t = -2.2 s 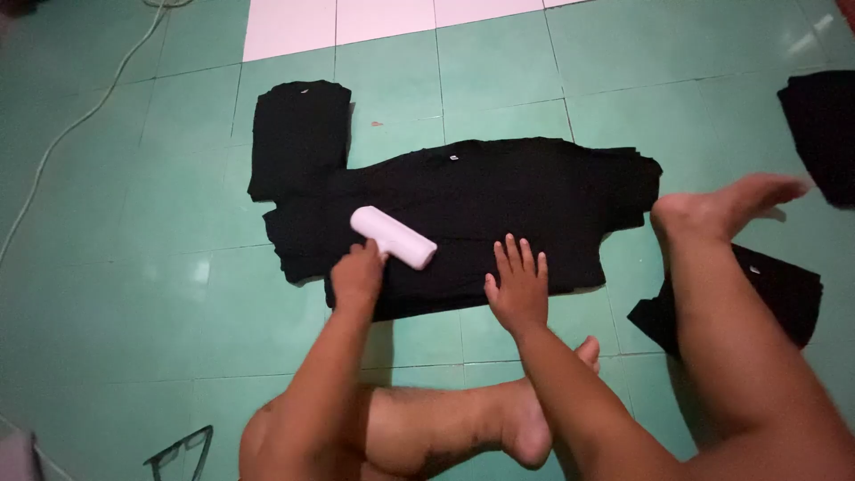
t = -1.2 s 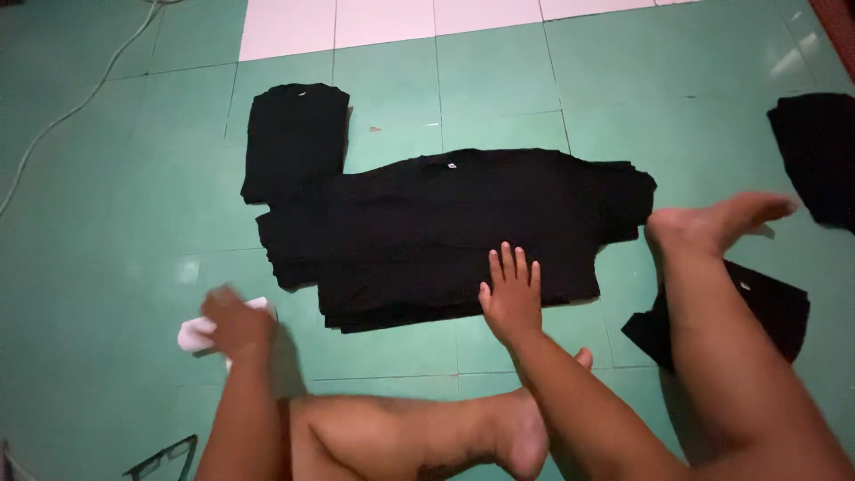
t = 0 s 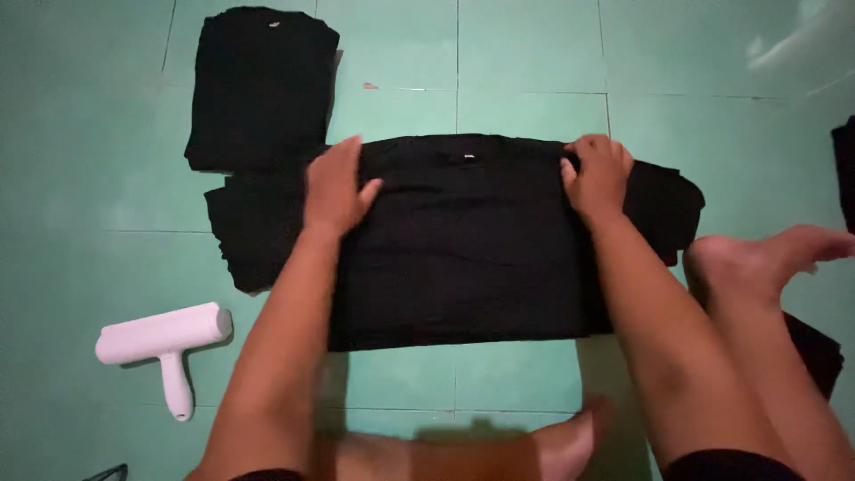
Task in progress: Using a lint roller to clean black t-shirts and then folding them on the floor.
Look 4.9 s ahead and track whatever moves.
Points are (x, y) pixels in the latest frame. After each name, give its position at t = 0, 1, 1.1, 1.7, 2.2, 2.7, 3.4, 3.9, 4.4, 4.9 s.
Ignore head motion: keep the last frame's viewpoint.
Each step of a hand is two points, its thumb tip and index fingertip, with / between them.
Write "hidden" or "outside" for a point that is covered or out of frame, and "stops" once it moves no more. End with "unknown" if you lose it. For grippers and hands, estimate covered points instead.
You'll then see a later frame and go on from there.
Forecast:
left hand: (377, 181)/(359, 141) (401, 295)/(374, 250) (406, 275)/(386, 237) (399, 254)/(393, 244) (246, 225)/(252, 233) (429, 297)/(420, 252) (411, 293)/(408, 252) (410, 295)/(409, 252) (411, 286)/(400, 244) (397, 216)/(379, 176)
right hand: (563, 165)/(569, 151) (528, 278)/(549, 242) (530, 279)/(550, 244) (533, 283)/(551, 248) (533, 285)/(550, 251) (528, 280)/(548, 242) (586, 230)/(605, 195) (588, 190)/(611, 167) (489, 279)/(500, 235) (492, 279)/(500, 236)

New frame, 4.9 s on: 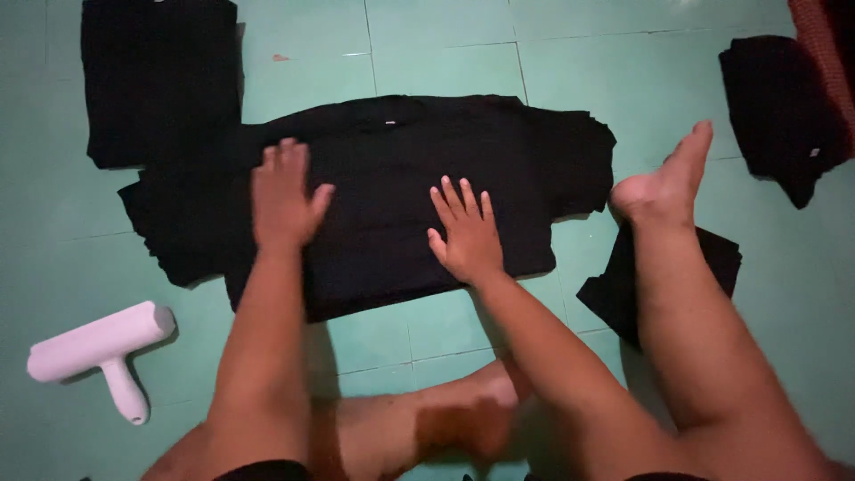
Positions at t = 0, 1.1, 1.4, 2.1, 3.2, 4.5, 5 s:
black t-shirt: (387, 200) (387, 200) (387, 200) (389, 191) (390, 178) (384, 150) (375, 152)
left hand: (329, 184)/(303, 146) (330, 228)/(302, 186) (338, 308)/(349, 267) (307, 261)/(306, 260) (245, 243)/(245, 238) (210, 153)/(204, 139) (228, 253)/(168, 217)
right hand: (431, 232)/(432, 190) (471, 290)/(468, 232) (496, 272)/(472, 247) (487, 251)/(482, 246) (552, 202)/(541, 196) (520, 109)/(539, 80) (435, 200)/(458, 159)

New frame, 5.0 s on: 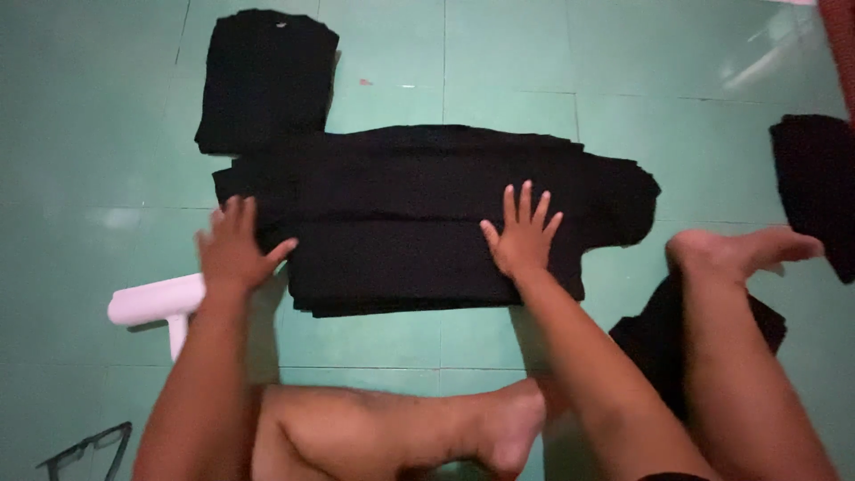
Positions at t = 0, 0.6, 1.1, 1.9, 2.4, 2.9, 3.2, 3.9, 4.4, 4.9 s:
white lint roller: (167, 302) (183, 326) (342, 339) (392, 194) (452, 193) (431, 192) (419, 186) (305, 166) (309, 167) (360, 166)
left hand: (294, 241)/(251, 203) (227, 319)/(218, 288) (361, 294)/(314, 274) (298, 297)/(296, 286) (408, 210)/(387, 193) (310, 179)/(309, 152) (333, 204)/(322, 158) (312, 208)/(314, 151) (308, 210)/(318, 156) (310, 217)/(310, 147)
right hand: (483, 223)/(509, 190) (456, 312)/(476, 268) (377, 358)/(372, 308) (420, 207)/(434, 190) (466, 215)/(473, 204) (450, 213)/(459, 194) (423, 186)/(467, 152) (298, 160)/(329, 109) (296, 161)/(325, 110) (349, 159)/(380, 108)

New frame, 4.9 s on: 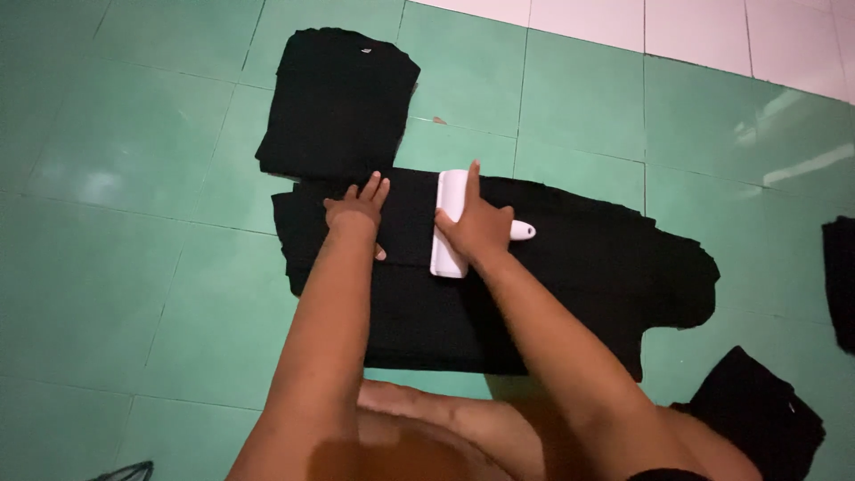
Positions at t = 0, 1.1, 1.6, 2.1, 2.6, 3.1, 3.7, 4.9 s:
white lint roller: (453, 224) (616, 247) (677, 258) (480, 230) (447, 222) (593, 244) (628, 236) (627, 252)
right hand: (437, 212)/(475, 163) (598, 233)/(639, 195) (670, 241)/(720, 210) (461, 222)/(498, 167) (430, 209)/(460, 162) (574, 230)/(611, 189) (615, 223)/(670, 182) (615, 236)/(655, 204)

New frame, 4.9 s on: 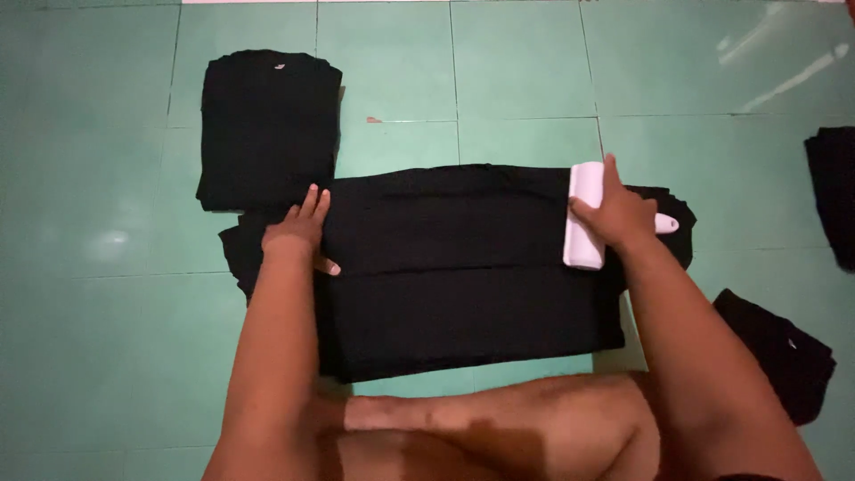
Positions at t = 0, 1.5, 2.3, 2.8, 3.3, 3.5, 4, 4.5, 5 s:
white lint roller: (586, 215) (590, 206) (482, 214) (555, 212) (580, 193) (455, 227) (359, 234) (492, 218) (601, 221)
right hand: (569, 201)/(606, 159) (571, 190)/(607, 151) (463, 202)/(493, 149) (533, 199)/(566, 155) (562, 177)/(613, 134) (436, 215)/(472, 160) (335, 220)/(371, 170) (471, 205)/(508, 158) (582, 202)/(620, 163)

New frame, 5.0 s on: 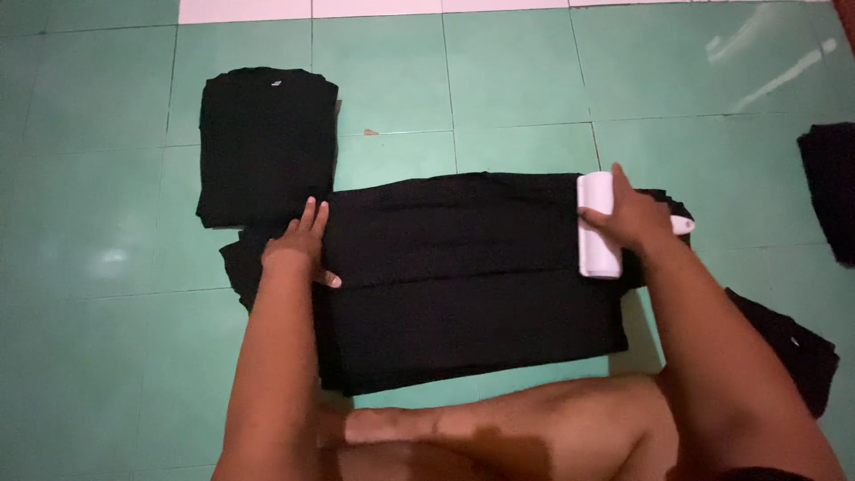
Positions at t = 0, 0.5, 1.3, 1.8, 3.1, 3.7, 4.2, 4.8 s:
white lint roller: (600, 224) (590, 204) (657, 200) (500, 214) (424, 239) (288, 257) (359, 254) (274, 271)
left hand: (335, 288)/(323, 209) (334, 289)/(322, 207) (335, 290)/(324, 208) (324, 272)/(310, 219) (396, 256)/(394, 239) (259, 279)/(253, 263) (329, 272)/(327, 256) (255, 302)/(250, 283)
right hand: (580, 206)/(617, 166) (568, 187)/(616, 143) (633, 189)/(705, 158) (498, 194)/(510, 196) (484, 264)/(497, 221) stops

